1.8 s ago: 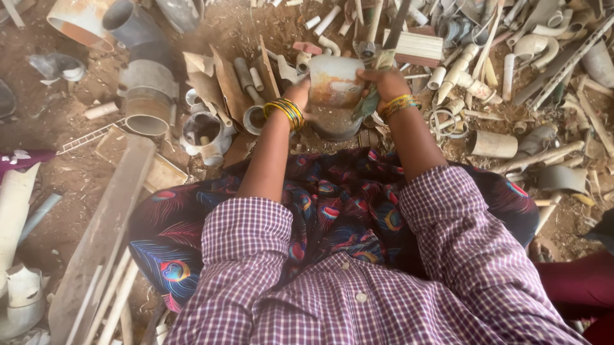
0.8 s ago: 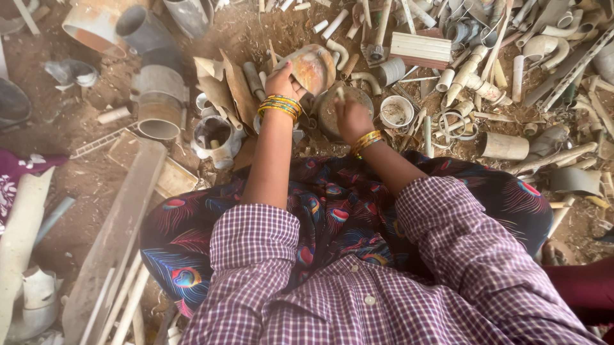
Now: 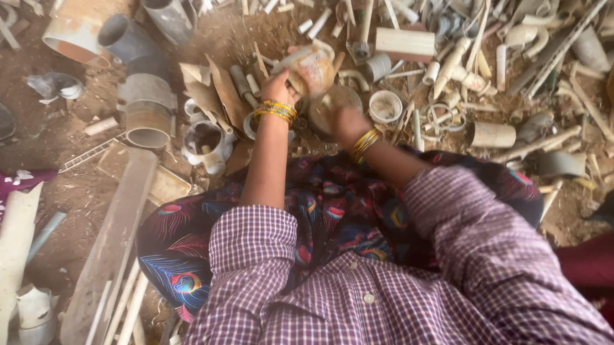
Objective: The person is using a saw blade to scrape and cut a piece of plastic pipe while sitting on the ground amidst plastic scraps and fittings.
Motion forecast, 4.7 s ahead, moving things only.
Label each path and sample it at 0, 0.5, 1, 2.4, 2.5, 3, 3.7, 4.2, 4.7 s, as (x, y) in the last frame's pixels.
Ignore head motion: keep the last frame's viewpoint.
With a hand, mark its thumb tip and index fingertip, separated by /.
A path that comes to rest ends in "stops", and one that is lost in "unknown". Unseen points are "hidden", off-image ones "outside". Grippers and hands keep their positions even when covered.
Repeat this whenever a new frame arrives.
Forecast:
rust-stained grey plastic pipe piece: (308, 69) (319, 61) (314, 68) (323, 69) (318, 67) (316, 61) (317, 67) stops
saw blade with wrapped handle: (324, 88) (340, 72) (344, 70) (330, 71) (346, 67) (366, 53) (340, 71) stops
left hand: (285, 64)/(290, 65) (298, 62)/(305, 59) (311, 68)/(309, 57) (308, 67)/(311, 54) (309, 69)/(310, 54) (292, 57)/(300, 47) (288, 62)/(298, 56) stops
right hand: (331, 109)/(337, 103) (350, 101)/(356, 97) (346, 96)/(353, 99) (345, 101)/(343, 90) (347, 98)/(348, 89) (363, 89)/(358, 90) (346, 98)/(353, 103) (340, 98)/(347, 99) (338, 95)/(346, 100)

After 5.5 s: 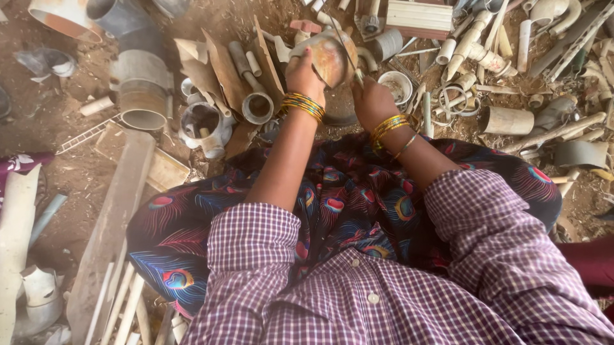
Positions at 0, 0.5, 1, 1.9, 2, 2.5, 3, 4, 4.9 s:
saw blade with wrapped handle: (347, 52) (346, 58) (347, 62) (347, 59) (332, 70) (345, 64) (347, 59) (341, 74) (362, 38)
left hand: (305, 49)/(311, 46) (306, 50)/(313, 45) (306, 50)/(313, 41) (309, 56)/(315, 53) (311, 56)/(316, 52) (307, 57)/(312, 53) (302, 56)/(312, 50) (308, 50)/(310, 42) (313, 52)/(322, 53)
right hand: (351, 85)/(361, 93) (349, 86)/(358, 92) (353, 86)/(357, 81) (348, 83)/(355, 88) (342, 91)/(347, 90) (343, 90)/(348, 93) (349, 86)/(357, 84) (346, 96)/(351, 97) (363, 76)/(361, 92)

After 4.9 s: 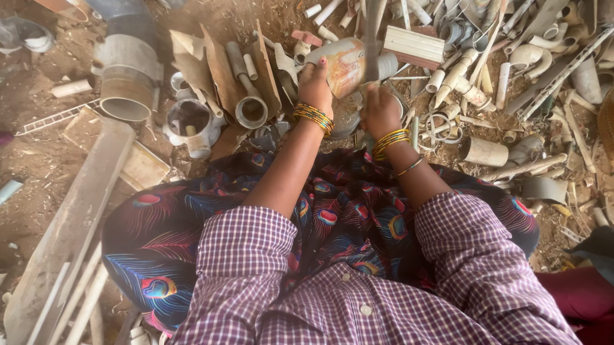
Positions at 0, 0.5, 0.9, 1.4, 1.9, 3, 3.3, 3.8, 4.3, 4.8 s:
rust-stained grey plastic pipe piece: (339, 66) (335, 67) (339, 68) (331, 69) (333, 104) (334, 106) (334, 108) (333, 107) (331, 106) (326, 107)
saw blade with wrapped handle: (371, 50) (367, 50) (350, 65) (358, 53) (338, 85) (348, 107) (348, 109) (342, 97) (344, 93) (337, 97)
left hand: (321, 57)/(328, 59) (320, 61)/(327, 62) (319, 60)/(325, 60) (318, 63)/(324, 64) (336, 90)/(328, 87) (332, 105)/(325, 84) (331, 106)/(322, 81) (330, 107)/(319, 88) (331, 107)/(318, 83) (332, 107)/(323, 85)
right hand: (369, 86)/(365, 101) (368, 88)/(363, 105) (357, 101)/(357, 100) (360, 93)/(364, 101) (351, 120)/(349, 118) (356, 136)/(355, 124) (353, 140)/(352, 119) (350, 131)/(353, 124) (348, 142)/(356, 126) (343, 131)/(346, 125)

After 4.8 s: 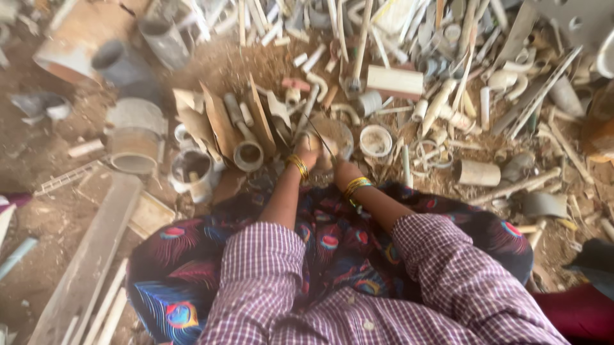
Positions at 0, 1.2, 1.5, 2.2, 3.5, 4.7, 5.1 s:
rust-stained grey plastic pipe piece: (316, 150) (318, 100) (315, 99) (319, 98) (314, 107) (310, 116) (317, 149)
saw blade with wrapped handle: (323, 141) (333, 105) (341, 99) (324, 96) (320, 114) (366, 80) (337, 90)
left hand: (321, 150)/(310, 132) (320, 113)/(312, 87) (320, 111)/(314, 85) (308, 92)/(308, 81) (297, 97)/(298, 92) (289, 92)/(295, 86) (326, 110)/(326, 118)
right hand: (332, 170)/(335, 165) (339, 125)/(345, 114) (342, 125)/(349, 112) (335, 127)/(337, 132) (332, 129)/(336, 134) (353, 114)/(348, 127) (338, 137)/(344, 138)

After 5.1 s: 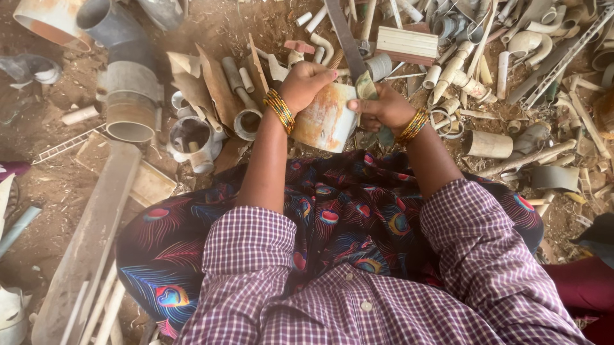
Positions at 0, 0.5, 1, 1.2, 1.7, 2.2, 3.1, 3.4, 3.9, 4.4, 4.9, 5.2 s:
rust-stained grey plastic pipe piece: (324, 117) (342, 67) (325, 61) stops
saw blade with wrapped handle: (349, 48) (399, 33) (323, 75) (340, 64) (331, 69) (323, 77) (319, 60) (312, 67) (337, 66) (322, 74) stops
left hand: (335, 72)/(335, 81) (306, 54)/(316, 60) (299, 49)/(307, 50) (297, 54)/(301, 50) (306, 61)/(307, 53) (307, 59)/(308, 49) (301, 59)/(306, 54) (302, 61)/(309, 56) (300, 61)/(307, 57) stops
right hand: (348, 104)/(355, 105) (367, 71)/(372, 87) (340, 90)/(343, 90) (345, 85)/(344, 92) (343, 85)/(340, 100) (339, 89)/(342, 99) (341, 86)/(343, 97) (336, 90)/(339, 109) (335, 86)/(339, 100) (335, 91)/(337, 100) stops

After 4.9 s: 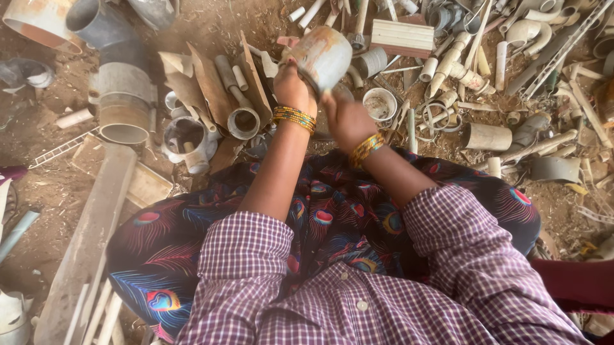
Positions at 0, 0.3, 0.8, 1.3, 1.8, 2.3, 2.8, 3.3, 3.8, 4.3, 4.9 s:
saw blade with wrapped handle: (308, 77) (311, 74) (308, 75) (307, 71) (320, 69) (334, 54) (331, 59) (333, 60) (336, 47) (327, 59) (328, 65)
left hand: (289, 60)/(297, 52) (289, 59)/(297, 52) (282, 57)/(292, 47) (273, 49)/(293, 40) (283, 43)/(289, 47) (294, 57)/(297, 52) (293, 59)/(302, 57) (305, 58)/(312, 56) (310, 59)/(316, 62) (335, 77)/(333, 72) (332, 86)/(333, 67)
right hand: (329, 93)/(335, 96) (329, 90)/(334, 96) (328, 90)/(332, 93) (332, 91)/(337, 94) (337, 85)/(342, 86) (340, 83)/(342, 87) (345, 78)/(346, 91) (349, 77)/(352, 85) (345, 77)/(346, 92) (348, 76)/(347, 97) (344, 82)/(341, 91)

